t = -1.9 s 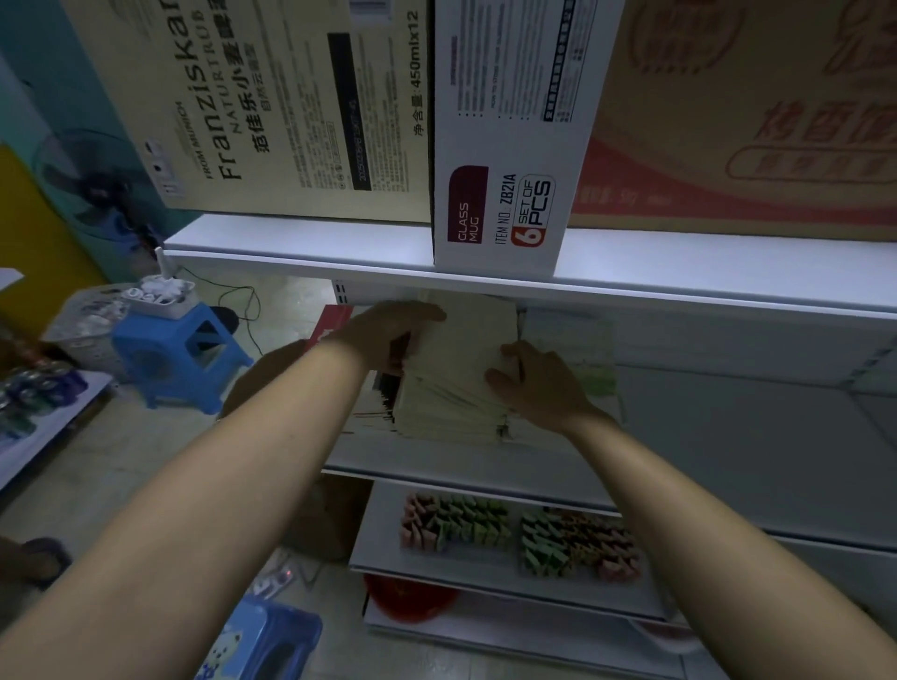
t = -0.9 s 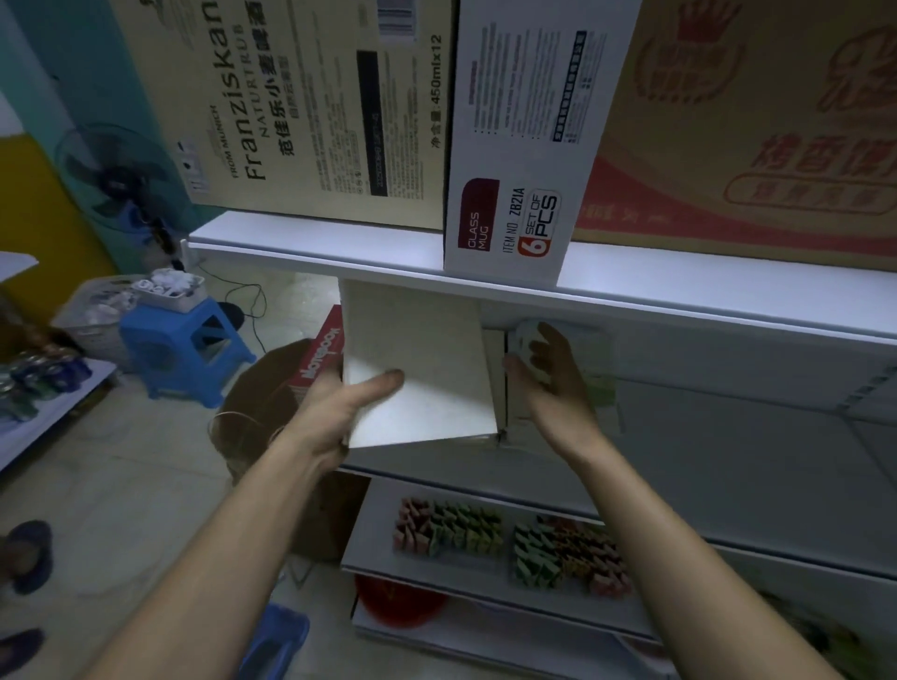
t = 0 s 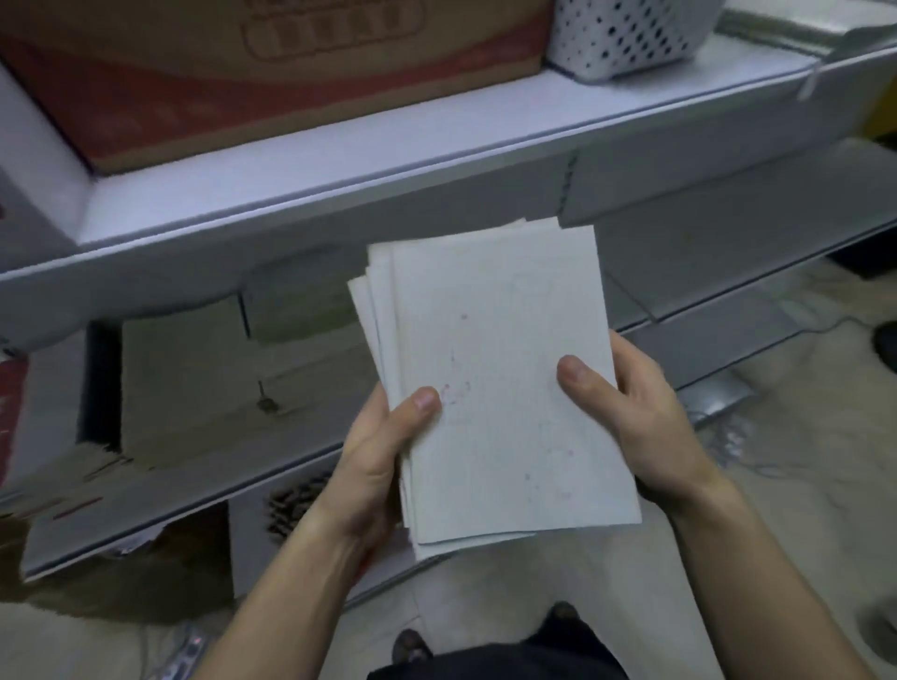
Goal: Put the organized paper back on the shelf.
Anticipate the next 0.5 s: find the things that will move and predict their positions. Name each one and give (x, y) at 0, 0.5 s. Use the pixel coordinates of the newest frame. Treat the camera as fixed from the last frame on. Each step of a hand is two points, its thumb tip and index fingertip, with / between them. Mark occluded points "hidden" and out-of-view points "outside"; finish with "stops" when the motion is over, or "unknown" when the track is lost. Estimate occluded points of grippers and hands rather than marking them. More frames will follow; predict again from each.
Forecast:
first stack of white notebooks: (505, 386) outside
left hand: (447, 396)/(444, 365) outside/(836, 215)
right hand: (564, 363)/(546, 331) outside

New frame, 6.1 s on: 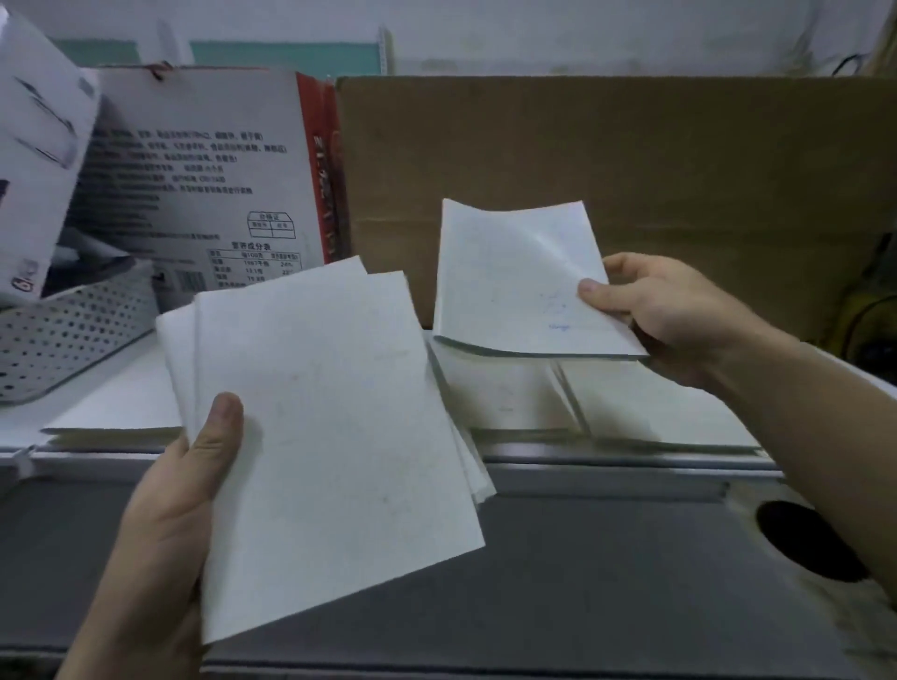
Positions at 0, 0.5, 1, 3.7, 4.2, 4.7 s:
first stack of white notebooks: hidden hidden (341, 462) (4, 525) (6, 510) (8, 493)
white notebook with blue constellations: (526, 283) (486, 365) (469, 359) stops
white notebook with faint marks: hidden hidden hidden (215, 352) (202, 363) (103, 400)
right hand: (575, 287)/(571, 284) (515, 349)/(531, 352) (464, 355)/(465, 368) (242, 339)/(248, 329) (213, 356)/(243, 352) outside/(66, 371)

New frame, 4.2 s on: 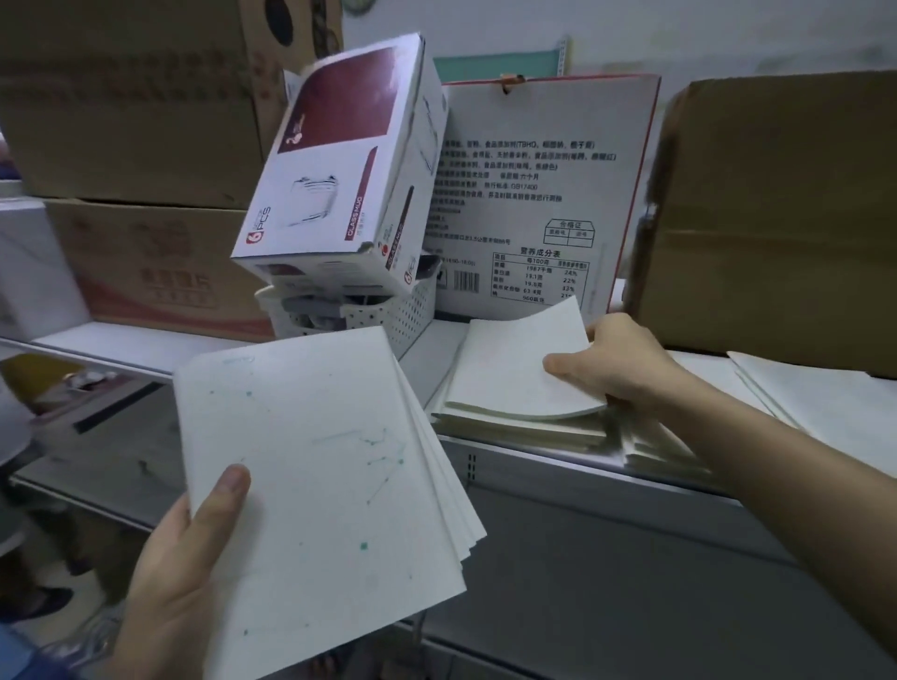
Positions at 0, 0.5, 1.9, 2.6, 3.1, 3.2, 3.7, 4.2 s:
first stack of white notebooks: (422, 481) (436, 469) hidden (558, 427) (725, 467) (746, 477) (758, 469) (768, 476)
white notebook with faint marks: (521, 365) (510, 389) stops
white notebook with teal constellations: (432, 483) (443, 469) (883, 352) (890, 394) stops
white notebook with blue constellations: hidden hidden hidden (534, 426) (687, 466) (707, 473) outside (877, 399)
right hand: (548, 361)/(564, 360) (556, 383)/(565, 373) (874, 316)/(876, 307) (764, 361)/(757, 336) (847, 495)/outside (867, 485)/outside outside outside

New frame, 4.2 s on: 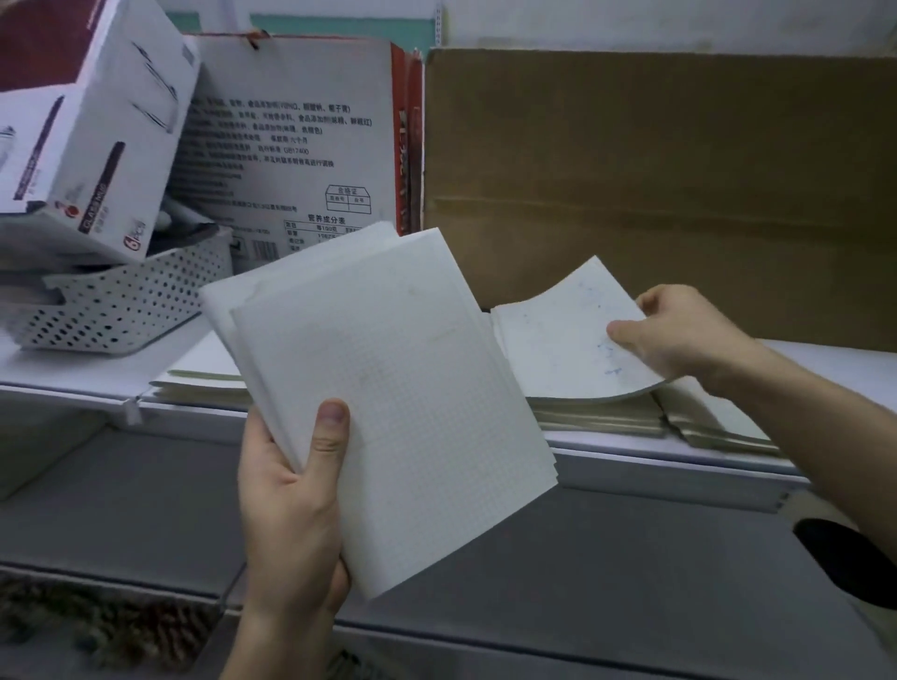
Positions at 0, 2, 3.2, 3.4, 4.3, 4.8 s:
first stack of white notebooks: (390, 407) (500, 395) (199, 411) (80, 413) (208, 373) (265, 354)
white notebook with blue constellations: (575, 339) (595, 359) stops
white notebook with faint yellow marks: (392, 409) (773, 338) (671, 386) stops
white notebook with pink constellations: hidden (433, 375) (392, 302) (375, 288) hidden hidden
white notebook with teal constellations: hidden hidden (213, 410) (89, 417) (213, 376) (474, 319)
left hand: (332, 403)/(317, 372) (435, 397)/(437, 383) (137, 419)/(126, 391) outside (123, 380)/(131, 350) (210, 350)/(219, 333)
right hand: (607, 327)/(622, 335) (795, 311)/(786, 332) (423, 284)/(415, 292) (381, 282)/(375, 281) (267, 360)/(306, 324) (531, 298)/(540, 287)

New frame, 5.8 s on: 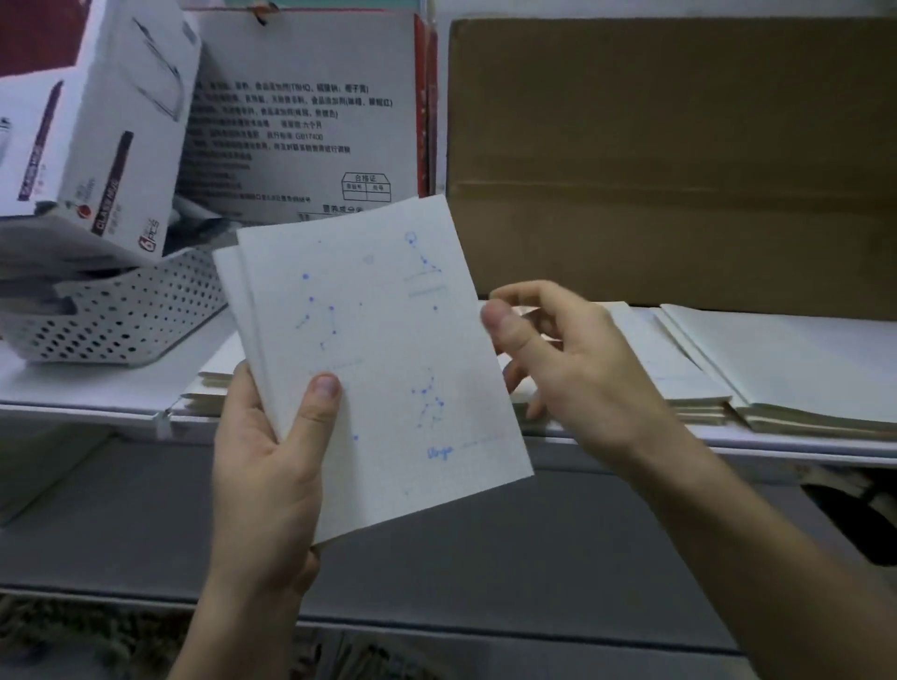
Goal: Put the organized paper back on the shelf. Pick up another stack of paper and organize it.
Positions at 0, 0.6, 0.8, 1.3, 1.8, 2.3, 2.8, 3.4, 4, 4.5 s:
first stack of white notebooks: (376, 362) (434, 368) (434, 368) (483, 360) (694, 360) (786, 351) (789, 355) hidden hidden hidden
white notebook with teal constellations: (493, 331) (525, 339) (539, 343) (539, 343) (539, 343) (539, 343) (539, 343) (539, 343) hidden hidden
white notebook with blue constellations: (381, 362) (627, 291) (635, 310) (622, 338) (622, 338) (622, 338) (622, 338) hidden hidden hidden
left hand: (325, 379)/(312, 345) (361, 362)/(377, 338) (362, 360)/(378, 336) (410, 355)/(425, 328) (611, 348)/(626, 324) (704, 390)/(685, 366) (680, 388)/(644, 365) outside outside outside
right hand: (490, 302)/(489, 301) (681, 277)/(678, 275) (670, 293)/(668, 299) (655, 289)/(659, 285) (769, 354)/(734, 335) (837, 330)/(827, 345) (802, 340)/(798, 310) (75, 571)/(47, 485) outside outside

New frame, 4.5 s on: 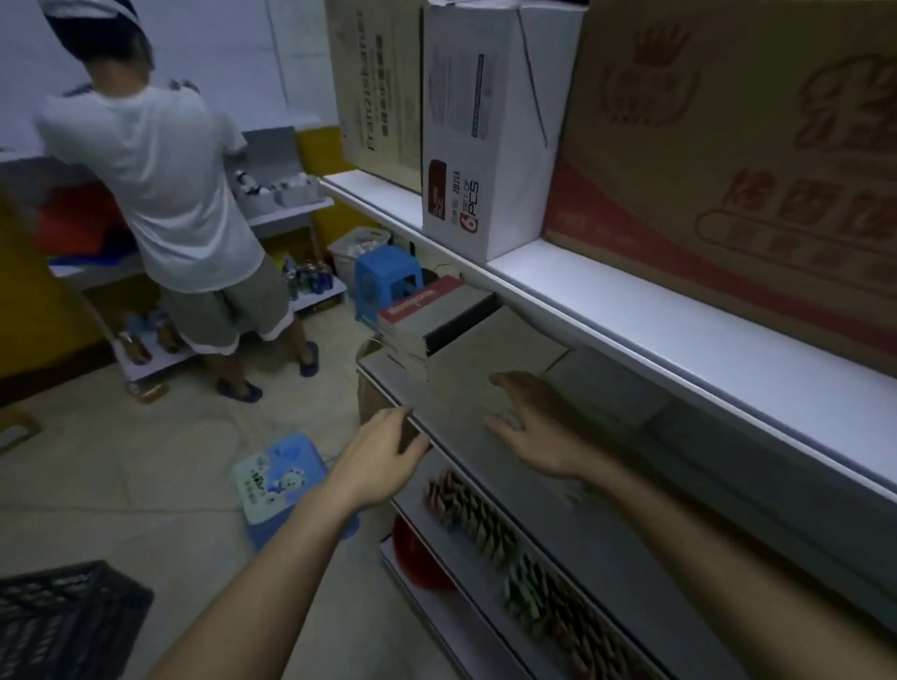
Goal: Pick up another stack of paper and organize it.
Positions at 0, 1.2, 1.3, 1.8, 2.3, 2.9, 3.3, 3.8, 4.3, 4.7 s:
second stack of white notebooks: (484, 362) (493, 372) (493, 373) (482, 379) (479, 388) (473, 390) (457, 402) (456, 410) (443, 426) (404, 411)
left hand: (428, 432)/(412, 405) (455, 382)/(453, 381) (457, 384)/(459, 380) (459, 385)/(457, 386) (454, 390)/(453, 390) (446, 391)/(449, 393) (426, 394)/(430, 394) (416, 384)/(420, 395) (398, 416)/(414, 422) (366, 408)/(385, 407)
right hand: (484, 415)/(492, 375) (498, 334)/(537, 335) (496, 329)/(538, 332) (476, 319)/(531, 337) (493, 315)/(526, 348) (486, 316)/(516, 335) (478, 315)/(508, 337) (475, 323)/(484, 342) (474, 336)/(500, 362) (441, 373)/(473, 378)

